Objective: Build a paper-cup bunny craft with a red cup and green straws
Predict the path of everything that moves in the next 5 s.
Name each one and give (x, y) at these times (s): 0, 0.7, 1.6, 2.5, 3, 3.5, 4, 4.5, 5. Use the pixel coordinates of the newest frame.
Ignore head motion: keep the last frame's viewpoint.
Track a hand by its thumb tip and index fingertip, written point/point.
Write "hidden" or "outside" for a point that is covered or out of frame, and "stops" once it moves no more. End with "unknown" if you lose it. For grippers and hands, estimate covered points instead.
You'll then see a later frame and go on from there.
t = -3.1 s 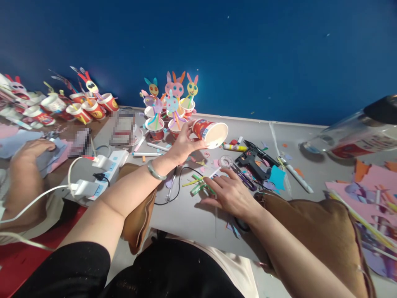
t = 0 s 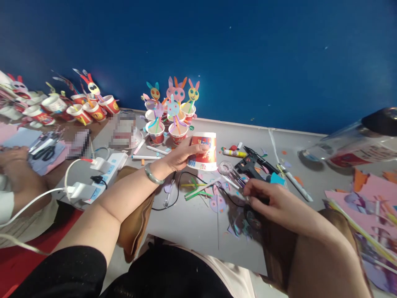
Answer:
red paper cup: (202, 151) (212, 168) (205, 145) (208, 148) (208, 150) (207, 155) (204, 158) (202, 158) (200, 160)
large black-handled scissors: (247, 195) (235, 167) (239, 175) (236, 176) (238, 174) (239, 175) (240, 178) (238, 178) (237, 179)
left hand: (212, 148)/(213, 146) (223, 173)/(229, 160) (208, 151)/(212, 131) (204, 151)/(213, 133) (208, 158)/(217, 136) (209, 164)/(216, 144) (205, 172)/(212, 151) (201, 174)/(213, 154) (199, 175)/(213, 156)
right hand: (251, 195)/(247, 197) (229, 179)/(236, 175) (238, 182)/(252, 185) (236, 182)/(248, 188) (238, 179)/(252, 186) (244, 179)/(260, 189) (247, 184)/(264, 194) (244, 184)/(264, 196) (241, 185)/(258, 191)

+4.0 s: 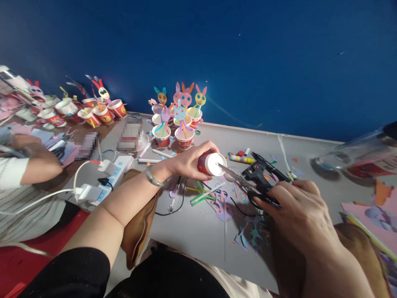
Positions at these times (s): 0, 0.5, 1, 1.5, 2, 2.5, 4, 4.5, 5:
red paper cup: (211, 164) (208, 164) (206, 166) (206, 170) (206, 170) (199, 182) (202, 181) (203, 180) (205, 174)
large black-handled scissors: (249, 187) (247, 187) (245, 187) (245, 191) (245, 194) (246, 205) (244, 202) (246, 202) (332, 163)
left hand: (212, 178)/(219, 157) (207, 180)/(220, 160) (205, 181)/(220, 162) (201, 188)/(220, 167) (200, 189)/(221, 167) (188, 194)/(219, 182) (192, 195)/(217, 176) (193, 195)/(217, 175) (199, 187)/(220, 164)
right hand: (256, 192)/(275, 204) (253, 193)/(275, 206) (250, 193)/(268, 200) (249, 200)/(271, 209) (255, 205)/(269, 211) (254, 211)/(268, 216) (249, 209)/(263, 216) (249, 208)/(266, 216) (302, 177)/(302, 188)

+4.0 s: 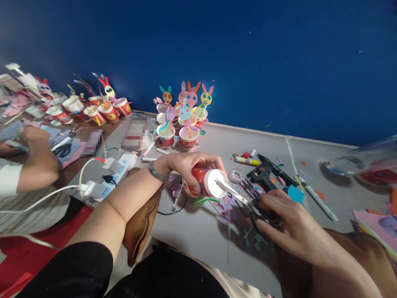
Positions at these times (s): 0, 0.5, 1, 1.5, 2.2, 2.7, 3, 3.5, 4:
red paper cup: (207, 182) (207, 182) (210, 175) (213, 150) (219, 159) (221, 168) (222, 168) (225, 179) (224, 183)
large black-handled scissors: (251, 206) (254, 207) (351, 171) (243, 196) (249, 216) stops
small black thread snips: hidden hidden (257, 193) (257, 193) (257, 193) (255, 193) (279, 180) (256, 189) (255, 195)
left hand: (196, 197)/(222, 178) (197, 196)/(222, 177) (204, 188)/(225, 166) (218, 164)/(219, 136) (217, 172)/(229, 149) (219, 183)/(237, 160) (219, 184)/(235, 161) (222, 195)/(239, 173) (219, 200)/(242, 180)
right hand: (254, 213)/(269, 221) (255, 212)/(272, 221) (312, 182)/(313, 194) (243, 199)/(254, 207) (251, 205)/(265, 217) (258, 195)/(258, 196) (269, 181)/(265, 181) (248, 192)/(248, 188) (246, 197)/(245, 193)

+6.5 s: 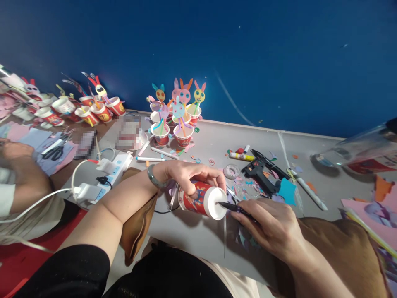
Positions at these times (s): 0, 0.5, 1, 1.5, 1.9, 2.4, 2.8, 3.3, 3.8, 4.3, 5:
red paper cup: (203, 199) (203, 199) (202, 200) (197, 207) (209, 190) (223, 173) (225, 177) (225, 174) (224, 170) (214, 155) (216, 160)
small black thread snips: (236, 210) (237, 208) (235, 209) (232, 217) (242, 195) (244, 187) (244, 189) (244, 187) (261, 176) (256, 181) (250, 188)
left hand: (191, 200)/(222, 194) (194, 201)/(221, 193) (193, 202)/(220, 194) (185, 205)/(219, 208) (201, 196)/(231, 184) (222, 187)/(239, 164) (224, 186)/(242, 168) (224, 183)/(240, 165) (223, 181)/(233, 159) (219, 165)/(223, 141) (224, 166)/(223, 149)
right hand: (234, 210)/(238, 211) (235, 209)/(238, 206) (232, 210)/(235, 208) (229, 219)/(231, 217) (242, 199)/(245, 200) (241, 191)/(244, 195) (238, 191)/(241, 195) (239, 188)/(241, 196) (258, 181)/(257, 186) (243, 184)/(249, 186) (217, 192)/(213, 195)

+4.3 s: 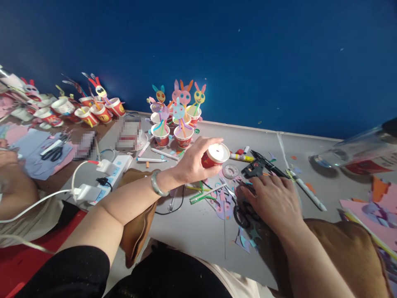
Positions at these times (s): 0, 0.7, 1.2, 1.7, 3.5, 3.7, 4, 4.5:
red paper cup: (215, 156) (217, 160) (220, 163) (227, 175) hidden hidden (221, 181) (223, 182)
small black thread snips: (257, 182) (251, 189) (251, 189) (251, 189) hidden hidden hidden hidden
green and pink straw assembly: (203, 195) (203, 196) (231, 209) (295, 237) (265, 202) (264, 204) (262, 213) (246, 205)
left hand: (220, 166)/(224, 142) (224, 167)/(223, 150) (216, 144)/(225, 151) (223, 154)/(227, 161) unknown
right hand: (243, 185)/(249, 187) (217, 193)/(213, 196) unknown

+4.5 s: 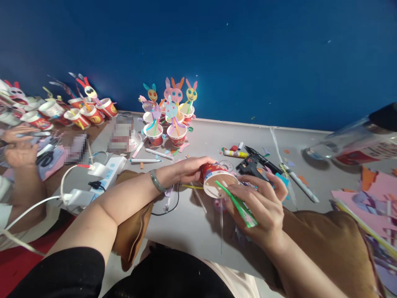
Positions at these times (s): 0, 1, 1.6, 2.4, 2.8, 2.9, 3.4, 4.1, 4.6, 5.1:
red paper cup: (217, 180) (222, 183) (225, 184) (223, 188) (224, 187) (224, 187) (231, 186) (233, 189) stops
green and pink straw assembly: (236, 203) (232, 200) (238, 194) (233, 199) (239, 197) (244, 197) (252, 200) (250, 203) (244, 207) (239, 198)
left hand: (221, 161)/(222, 168) (219, 164)/(223, 168) (221, 166)/(215, 172) (220, 202)/(233, 177) (218, 197)/(233, 180) (219, 198)/(233, 180) (217, 197)/(232, 178) (224, 199)/(235, 179) (230, 212)/(250, 180) (233, 210)/(247, 183)
right hand: (228, 193)/(228, 193) (227, 191)/(222, 191) (228, 186)/(228, 189) (226, 191)/(222, 193) (229, 188)/(228, 191) (229, 187)/(230, 191) (234, 190)/(240, 192) (230, 193)/(237, 195) (228, 194)/(232, 200) (225, 191)/(226, 194)

